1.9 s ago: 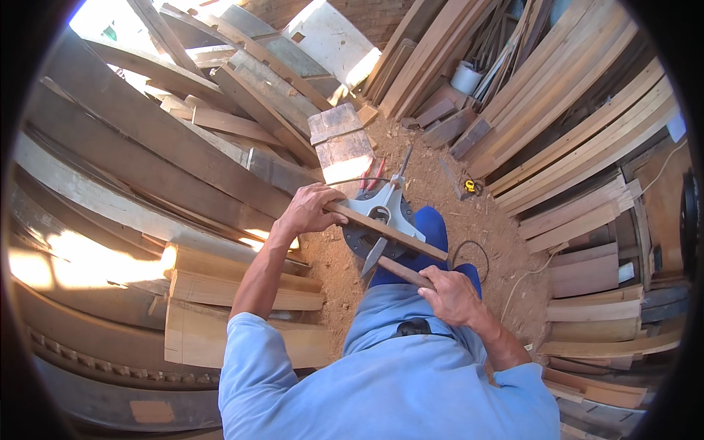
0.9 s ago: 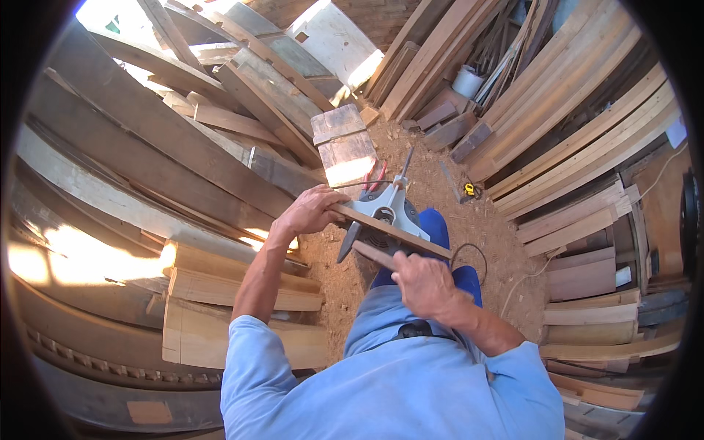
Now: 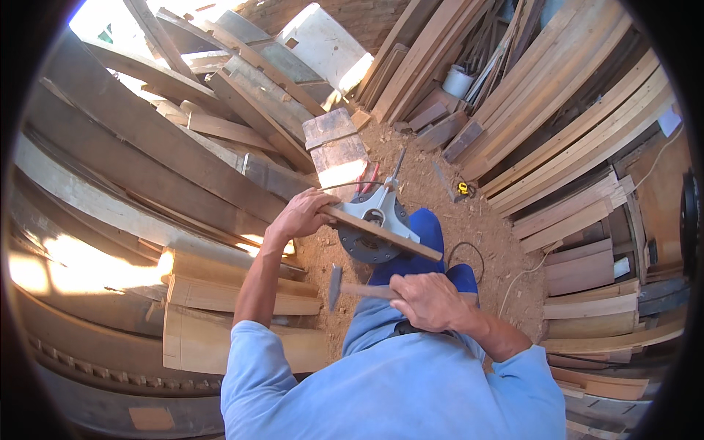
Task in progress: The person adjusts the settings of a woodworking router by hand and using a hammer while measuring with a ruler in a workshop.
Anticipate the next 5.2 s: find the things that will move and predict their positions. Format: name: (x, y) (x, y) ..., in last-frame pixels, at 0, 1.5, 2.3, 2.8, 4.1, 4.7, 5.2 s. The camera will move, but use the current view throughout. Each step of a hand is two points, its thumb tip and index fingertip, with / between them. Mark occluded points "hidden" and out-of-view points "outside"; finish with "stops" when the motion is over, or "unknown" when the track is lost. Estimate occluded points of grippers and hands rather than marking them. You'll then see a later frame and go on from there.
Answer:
router with wooden fence: (372, 224) (364, 227) (367, 223) (370, 224) (399, 208) (414, 213) (418, 215)
hammer with wooden handle: (365, 290) (410, 286) (410, 286) (410, 286) (443, 233) (460, 243) (479, 236)
left hand: (331, 219)/(337, 201) (336, 219)/(334, 211) (339, 216)/(336, 207) (343, 214)/(340, 205) (383, 188)/(368, 167) (429, 185)/(420, 176) (443, 184)/(432, 175)
right hand: (396, 303)/(403, 291) (398, 208)/(411, 186) (404, 216)/(411, 186) (402, 206)/(404, 185) (430, 243)/(431, 233) (450, 247)/(446, 243) (478, 256)/(476, 246)

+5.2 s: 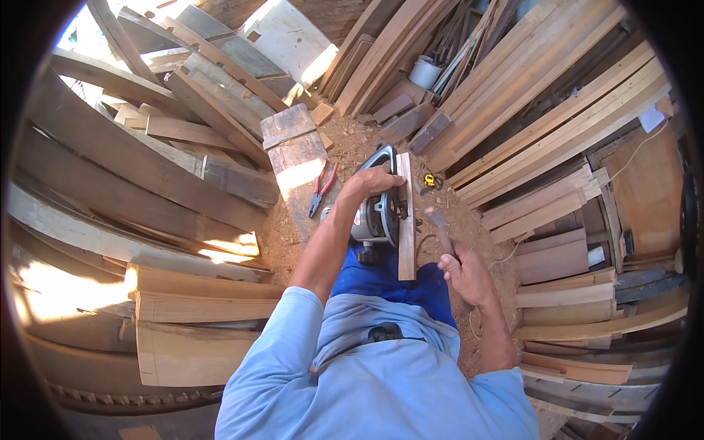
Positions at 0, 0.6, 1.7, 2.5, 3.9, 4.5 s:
hammer with wooden handle: (444, 239) (426, 238) (415, 259) (424, 204) (428, 213) (394, 273)
left hand: (407, 182)/(395, 172) (411, 186)/(394, 172) (411, 188)/(398, 171) (390, 165)/(391, 170) (396, 174)/(392, 175) (400, 182)/(391, 173)
right hand: (444, 259)/(442, 248) (444, 260)/(439, 233) (428, 285)/(428, 257) (436, 225)/(432, 198) (441, 237)/(440, 211) (417, 302)/(417, 275)

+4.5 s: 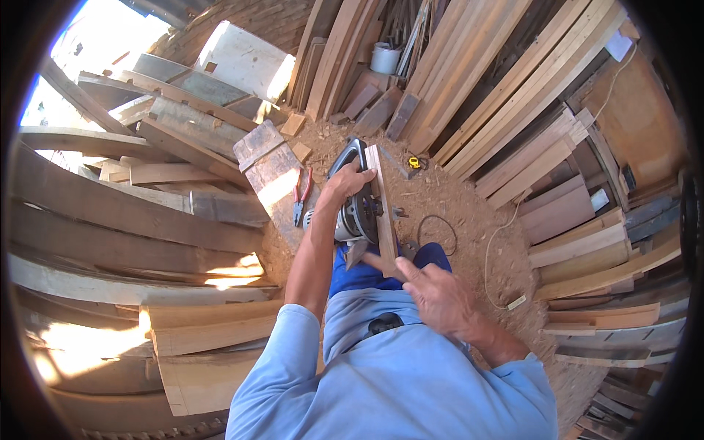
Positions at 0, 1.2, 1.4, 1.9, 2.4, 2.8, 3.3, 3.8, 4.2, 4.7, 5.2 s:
router with wooden fence: (361, 213) (357, 215) (350, 214) (316, 222) (302, 229) stops
hammer with wooden handle: (378, 263) (373, 279) (402, 260) (411, 254) (374, 270) (377, 272) stops
left hand: (375, 172)/(367, 166) (366, 175)/(360, 175) (364, 178)/(358, 178) (284, 197)/(290, 186) (271, 208)/(268, 210) (275, 206)/(270, 216) (276, 205)/(270, 213) (274, 206)/(271, 216) (278, 202)/(273, 211) (277, 201)/(275, 211) (280, 203)/(277, 206)
right hand: (409, 288)/(403, 260) (405, 292)/(400, 266) (420, 274)/(419, 254) (425, 270)/(426, 261) (391, 281)/(385, 266) (384, 256)/(386, 238) (332, 202)/(338, 200) (341, 205)/(335, 208) (342, 213)/(332, 207) (346, 211)/(338, 208) (340, 215)/(343, 208)

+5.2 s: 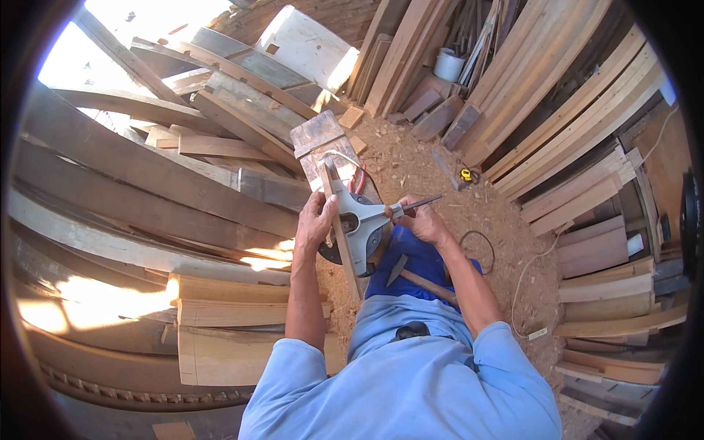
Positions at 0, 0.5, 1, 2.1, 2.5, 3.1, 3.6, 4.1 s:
router with wooden fence: (353, 225) (351, 228) (351, 225) (400, 266) (393, 264) stops
left hand: (334, 197)/(330, 199) (322, 210)/(330, 199) (315, 207)/(325, 184) (375, 244)/(382, 215) (364, 254)/(387, 222) (367, 234)/(380, 223) (402, 247)/(379, 216) (385, 256)/(377, 233)
right hand: (391, 218)/(395, 212) (399, 216)/(402, 197) (400, 210)/(399, 197) (448, 248)/(438, 233) (441, 262)/(433, 241) (439, 242)/(435, 230) (428, 236)/(421, 215) (436, 241)/(422, 228)

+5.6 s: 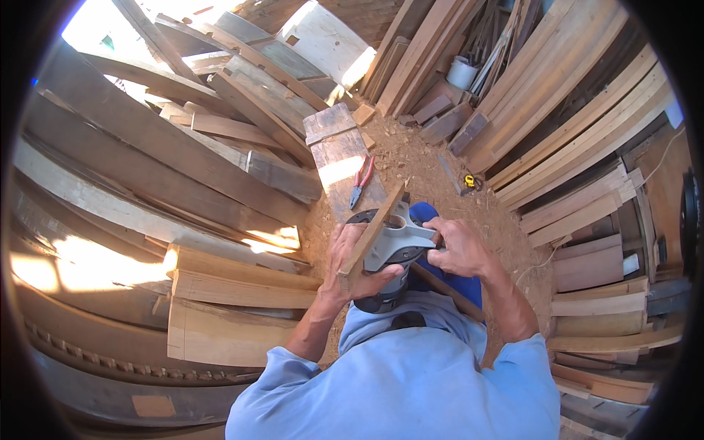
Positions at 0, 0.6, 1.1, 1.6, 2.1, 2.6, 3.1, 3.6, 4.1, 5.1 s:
router with wooden fence: (387, 247) (386, 251) (375, 247) (373, 246) (373, 243) (372, 241) (374, 238) (383, 243) (384, 245) (401, 251)
left hand: (403, 269)/(381, 230) (358, 274)/(363, 236) (372, 197)/(368, 204) (355, 199)/(349, 210) (356, 195)/(350, 208) (355, 191)/(358, 203) (355, 189)/(358, 199) (372, 189)/(359, 197) (362, 201)/(365, 205) (358, 205)/(372, 198)
right hand: (435, 252)/(429, 226) (435, 253)/(422, 228) (446, 236)/(459, 222) (417, 241)/(424, 239) (418, 236)/(423, 237) (432, 230)/(418, 233) (424, 229)/(416, 229) (413, 230)/(429, 210) (429, 240)/(432, 219) (445, 234)/(442, 216)

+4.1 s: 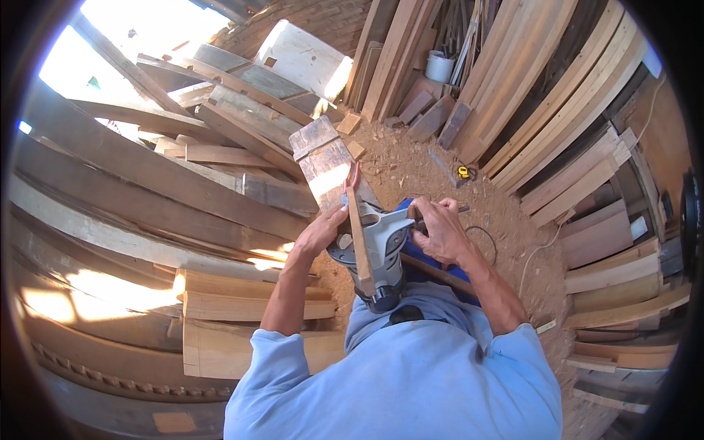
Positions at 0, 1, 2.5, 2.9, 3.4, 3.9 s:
router with wooden fence: (374, 244) (388, 248) (394, 238) stops
hammer with wooden handle: (433, 273) (433, 273) (440, 271) (427, 275) (423, 306) (447, 251)
left hand: (347, 206)/(353, 210) (338, 209)/(353, 200) (356, 195)/(361, 190) (355, 196)/(359, 194) (357, 195)/(360, 194) (356, 198)/(354, 206)
right hand: (416, 233)/(416, 213) (430, 225)/(424, 208) (471, 288)/(480, 271) (462, 288)/(476, 277) (455, 302)/(470, 291) (469, 270)/(485, 265)

